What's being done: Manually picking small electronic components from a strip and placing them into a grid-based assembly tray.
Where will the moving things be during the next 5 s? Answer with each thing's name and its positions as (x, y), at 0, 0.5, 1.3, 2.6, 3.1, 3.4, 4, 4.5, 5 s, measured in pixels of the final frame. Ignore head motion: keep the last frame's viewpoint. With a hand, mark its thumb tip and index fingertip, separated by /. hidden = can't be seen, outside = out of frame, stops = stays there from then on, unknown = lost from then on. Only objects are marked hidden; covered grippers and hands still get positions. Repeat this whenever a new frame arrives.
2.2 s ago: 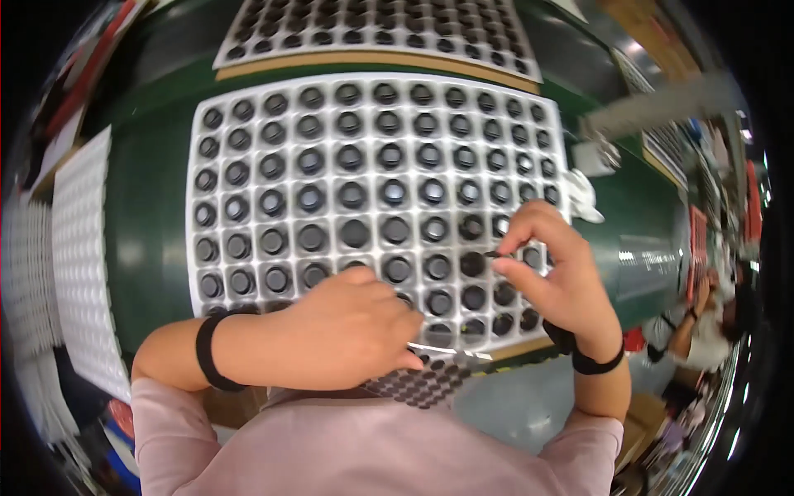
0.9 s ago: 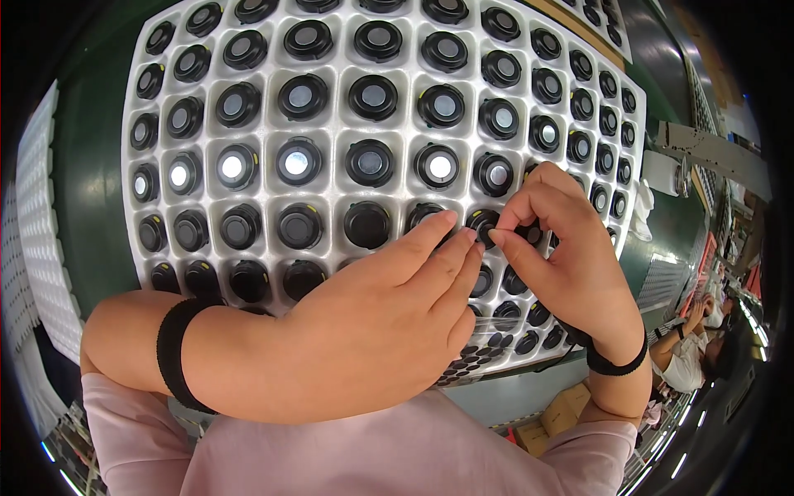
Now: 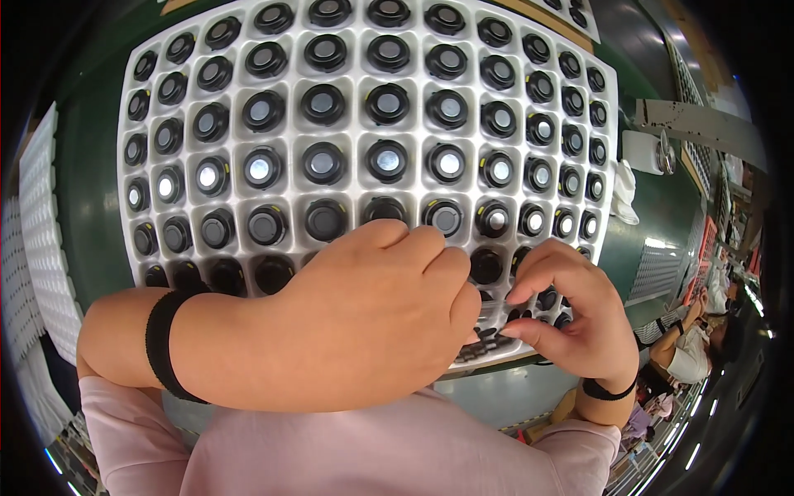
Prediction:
clear sheet of black round stickers: (478, 345) (499, 337) (490, 334) (498, 330) (489, 336) (515, 342) (514, 327) (514, 331) (513, 335)
black round sticker: hidden (513, 309) (498, 222) stops
black round sticker: hidden hidden hidden (528, 309) (547, 299) (535, 225) stops
left hand: (427, 342)/(413, 308) (461, 322)/(448, 303) (453, 319)/(447, 293) (449, 325)/(443, 300) (456, 314)/(442, 298) (475, 325)/(468, 307) (478, 307)/(475, 286) unknown
right hand: (501, 329)/(521, 304) (500, 318)/(533, 304) (511, 235)/(520, 227) (521, 323)/(539, 304) (544, 305)/(559, 294) (544, 236)/(555, 229) (542, 230)/(553, 227) (539, 229)/(551, 225) (565, 256)/(578, 252)

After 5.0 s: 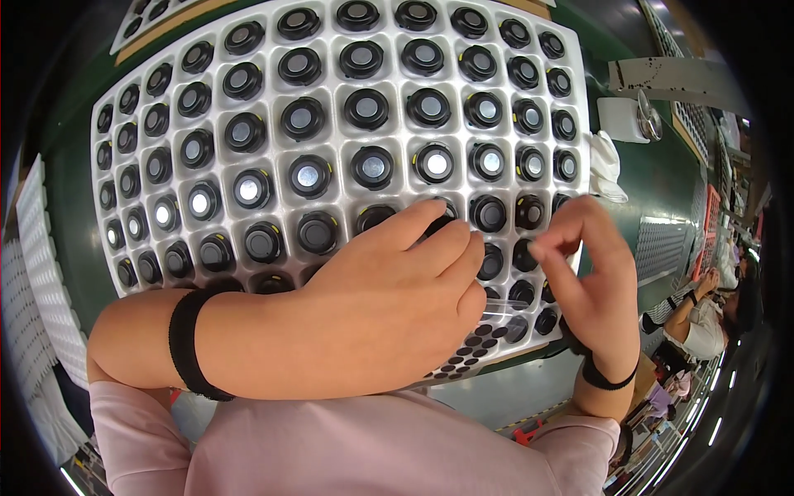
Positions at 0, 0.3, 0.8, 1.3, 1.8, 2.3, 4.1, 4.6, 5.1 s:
clear sheet of black round stickers: (478, 341) (489, 359) (501, 386) (500, 400) (509, 384) (514, 361) (523, 325) (519, 319) (520, 318)
black round sticker: hidden hidden hidden hidden hidden hidden hidden (518, 301) (529, 316)
left hand: (440, 318)/(435, 292) (441, 361)/(449, 323) (470, 390)/(486, 361) (480, 386)/(479, 380) (502, 373)/(478, 363) (506, 346)/(471, 314) (466, 324)/(473, 285) (475, 317)/(474, 291) (482, 319)/(474, 297)
right hand: (536, 248)/(549, 243) (498, 364)/(504, 331) (536, 363)/(558, 345) (510, 396)/(527, 398) (521, 368)/(543, 369) (549, 331)/(573, 335) (545, 232)/(561, 226) (510, 316)/(531, 292) (530, 313)/(553, 295)

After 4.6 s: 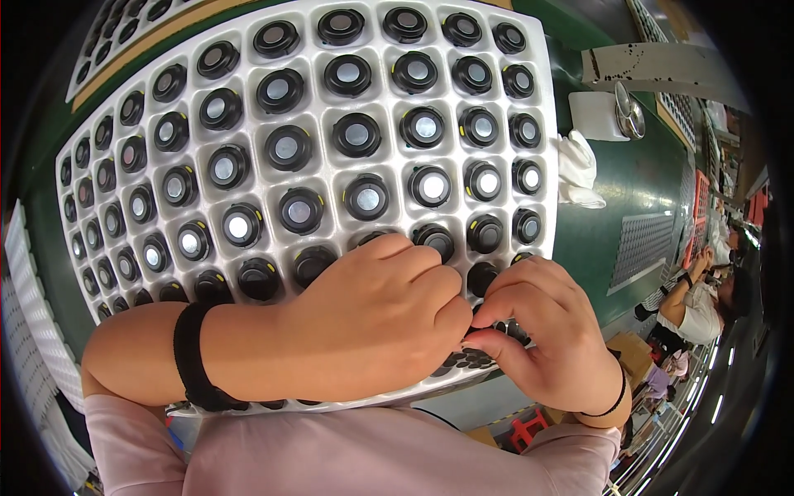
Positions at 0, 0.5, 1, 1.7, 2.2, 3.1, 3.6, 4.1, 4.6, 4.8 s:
clear sheet of black round stickers: (475, 350) (476, 349) (495, 358) (498, 359) (499, 359) (322, 490) (152, 410) (131, 371) (145, 364) (144, 363)
black round sticker: (473, 332) (485, 347) (527, 228) (523, 227) (526, 226) hidden hidden hidden hidden hidden
black round sticker: hidden hidden hidden hidden hidden (311, 495) (121, 387) (84, 287) (96, 277) (97, 277)
left hand: (431, 345)/(426, 322) (436, 350)/(425, 329) (463, 336)/(463, 298) unknown
right hand: (467, 346)/(486, 324) (489, 342)/(512, 325) (539, 235)/(548, 232) (533, 230)/(541, 228) (543, 229)/(554, 227) (329, 487)/(328, 485) (138, 386)/(127, 371) (110, 285)/(93, 278) (111, 259)/(103, 258) (112, 259)/(105, 257)

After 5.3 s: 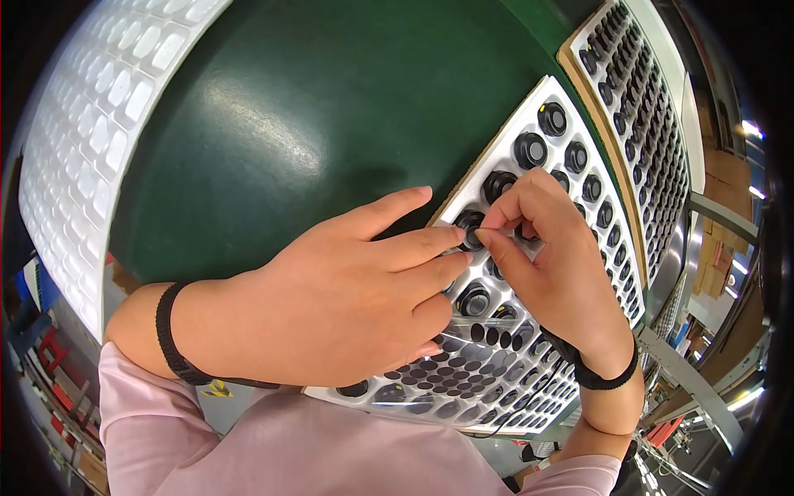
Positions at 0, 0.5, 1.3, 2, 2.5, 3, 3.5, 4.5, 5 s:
clear sheet of black round stickers: (453, 363) (453, 362) (492, 380) (483, 380) (483, 369) (485, 367) (484, 366) (492, 374) (483, 380)
black round sticker: hidden hidden (506, 357) (523, 352) (509, 264) stops
left hand: (408, 346)/(396, 315) (406, 347)/(396, 315) (446, 366)/(448, 336) (447, 357)/(449, 334) (444, 354)/(447, 323) (450, 348)/(450, 318) (447, 349)/(449, 318) (452, 364)/(452, 338) (445, 374)/(452, 346)
right hand: (491, 238)/(496, 233) (492, 234)/(498, 229) (502, 360)/(526, 340) (514, 347)/(539, 335) (517, 271)/(525, 266) (513, 268)/(523, 265) (526, 262)/(538, 261) (505, 365)/(522, 350) (501, 363)/(524, 353)

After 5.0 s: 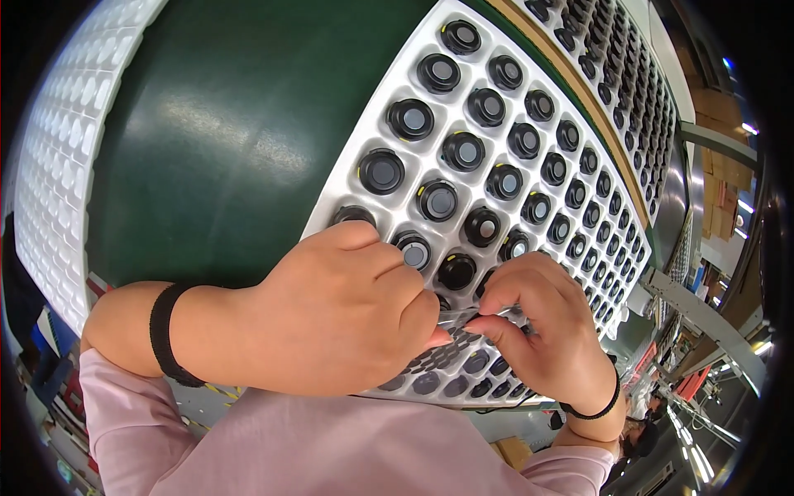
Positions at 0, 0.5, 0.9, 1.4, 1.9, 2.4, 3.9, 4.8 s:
clear sheet of black round stickers: (447, 347) (452, 362) (445, 359) (446, 357) (448, 356) (508, 339) (490, 362) (493, 357)
black round sticker: (473, 319) (508, 234) (487, 229) (486, 228) stops
black round sticker: hidden hidden hidden hidden hidden (524, 327) (521, 253) (511, 249)
left hand: (404, 344)/(400, 310) (414, 341)/(415, 310) (417, 325)/(409, 302) (420, 323)/(410, 301) (422, 328)/(419, 297) (459, 331)/(481, 292) (460, 342)/(466, 316) (465, 328)/(461, 304)
right hand: (471, 325)/(492, 310) (509, 254)/(523, 241) (502, 236)/(512, 230) (502, 233)/(513, 230) (517, 238)/(531, 233) (516, 338)/(544, 310) (529, 262)/(537, 256) (524, 254)/(531, 252)

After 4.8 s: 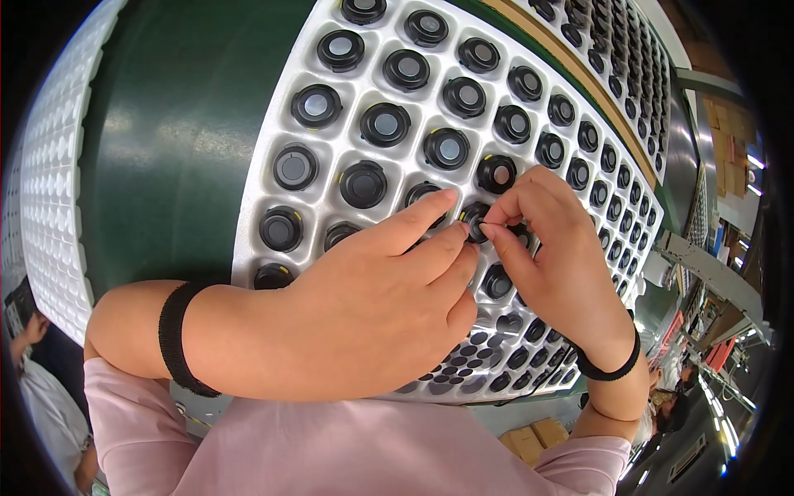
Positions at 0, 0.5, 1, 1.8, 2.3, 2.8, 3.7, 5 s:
clear sheet of black round stickers: (469, 353) (471, 348) (488, 327) (481, 363) (475, 360) (477, 355) (457, 396) (357, 302)
black round sticker: hidden hidden (509, 325) (521, 242) (515, 241) (510, 237) hidden hidden
left hand: (435, 322)/(426, 295) (431, 331)/(433, 300) (419, 331)/(424, 310) (461, 339)/(456, 315) (462, 330)/(453, 307) (460, 322)/(455, 298) (481, 371)/(480, 328) (358, 251)/(350, 240)
right hand: (499, 230)/(506, 227) (523, 259)/(536, 252) (512, 331)/(526, 316) (532, 254)/(543, 246) (527, 245)/(537, 242) (525, 238)/(533, 235) unknown

